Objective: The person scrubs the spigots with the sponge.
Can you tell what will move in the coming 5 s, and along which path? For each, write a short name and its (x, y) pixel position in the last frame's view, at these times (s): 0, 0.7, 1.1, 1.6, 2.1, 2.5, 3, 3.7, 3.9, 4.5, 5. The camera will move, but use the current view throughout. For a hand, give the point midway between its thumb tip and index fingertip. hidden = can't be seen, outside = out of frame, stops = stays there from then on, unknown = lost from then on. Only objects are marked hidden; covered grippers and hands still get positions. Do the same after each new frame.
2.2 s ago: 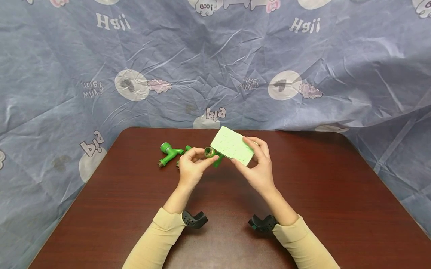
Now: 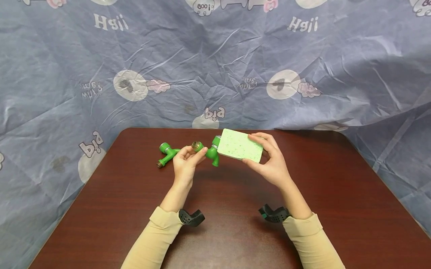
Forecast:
light green sponge: (240, 146) (243, 145) (241, 145) (242, 145) (242, 148) (244, 149) (239, 150) (244, 147) (245, 145) (251, 137) (226, 147)
left hand: (208, 149) (206, 146) (206, 147) (205, 147) (201, 145) (201, 145) (206, 146) (212, 151) (210, 152) (210, 150) (215, 154)
right hand: (252, 149) (253, 148) (251, 148) (252, 147) (252, 150) (253, 149) (249, 151) (253, 147) (255, 146) (262, 140) (238, 151)

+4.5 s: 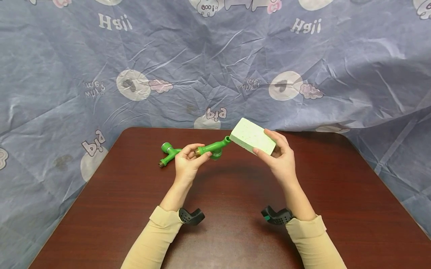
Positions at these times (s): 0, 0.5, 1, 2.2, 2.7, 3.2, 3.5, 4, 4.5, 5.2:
light green sponge: (253, 137) (229, 147) (241, 142) (251, 139) (248, 143) (249, 143) (255, 139) (261, 135) stops
green spigot: (215, 148) (214, 158) (216, 151) (218, 148) (219, 148) (221, 148) (220, 150) (218, 158) (216, 162) (216, 164)
left hand: (212, 150) (218, 155) (216, 153) (213, 150) (215, 150) (214, 150) (214, 153) (214, 159) (212, 163) (214, 167)
right hand: (264, 141) (241, 151) (251, 146) (261, 142) (256, 145) (258, 144) (266, 141) (272, 138) stops

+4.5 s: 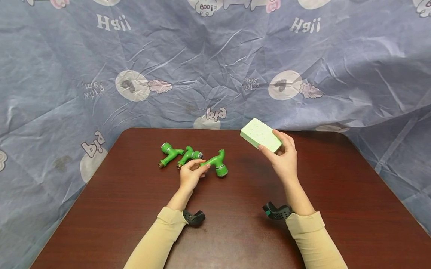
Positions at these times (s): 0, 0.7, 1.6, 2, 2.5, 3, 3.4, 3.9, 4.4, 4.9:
light green sponge: (261, 136) (260, 137) (259, 136) (260, 136) (260, 137) (259, 138) (257, 138) (256, 138) (251, 139) (246, 141)
green spigot: (189, 154) (189, 154) (189, 154) (189, 154) (189, 154) (190, 155) (193, 156) (201, 154) (214, 149) (224, 153)
left hand: (212, 163) (214, 167) (192, 155) (188, 157) (189, 161) (188, 159) (189, 159) (195, 156) (206, 150) (212, 152)
right hand: (272, 138) (272, 139) (271, 139) (271, 139) (271, 139) (270, 139) (269, 140) (268, 140) (263, 141) (258, 142)

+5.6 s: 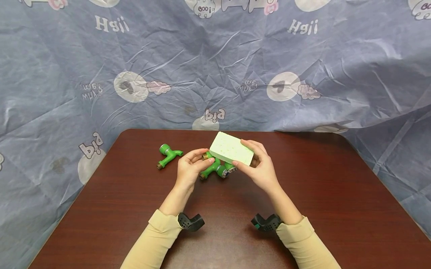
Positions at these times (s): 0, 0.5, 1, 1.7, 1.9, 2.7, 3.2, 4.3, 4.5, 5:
light green sponge: (232, 150) (244, 143) (231, 149) (250, 139) (239, 145) (245, 143) (247, 144) (243, 147) (242, 149) (239, 153)
green spigot: (225, 164) (225, 156) (225, 164) (220, 151) (215, 151) (216, 148) (217, 148) (213, 151) (210, 148) (212, 146)
left hand: (215, 155) (216, 156) (215, 155) (210, 152) (210, 152) (208, 150) (207, 150) (207, 149) (202, 146) (203, 146)
right hand: (243, 152) (255, 146) (243, 151) (261, 142) (251, 148) (257, 145) (258, 145) (254, 148) (252, 150) (248, 153)

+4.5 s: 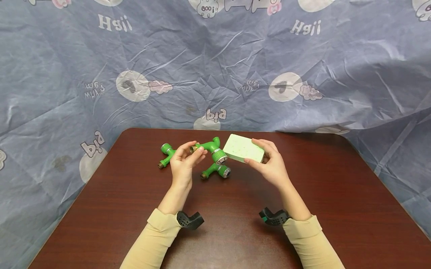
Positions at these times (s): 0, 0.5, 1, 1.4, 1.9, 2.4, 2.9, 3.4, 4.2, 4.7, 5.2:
light green sponge: (244, 149) (241, 153) (241, 153) (240, 153) (244, 149) (239, 148) (232, 154) (236, 149) (234, 151) (232, 151) (244, 144)
green spigot: (213, 148) (214, 146) (213, 147) (211, 149) (209, 150) (213, 156) (205, 154) (211, 159) (208, 156) (207, 156) (215, 152)
left hand: (204, 146) (206, 146) (205, 145) (202, 145) (201, 145) (211, 151) (212, 152) (213, 153) (216, 154) (213, 153) (208, 151)
right hand: (254, 150) (250, 153) (250, 153) (249, 153) (255, 149) (251, 149) (243, 156) (246, 151) (244, 153) (243, 154) (254, 148)

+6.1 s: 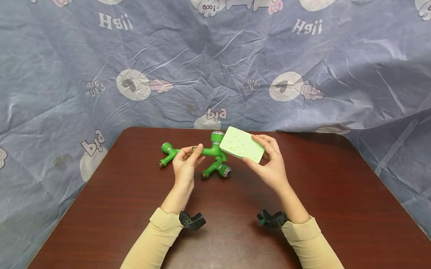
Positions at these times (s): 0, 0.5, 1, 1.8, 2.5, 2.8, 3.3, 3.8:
left hand: (203, 148) (206, 146) (208, 148) (203, 145) (206, 147) (209, 148) (212, 150) (215, 153)

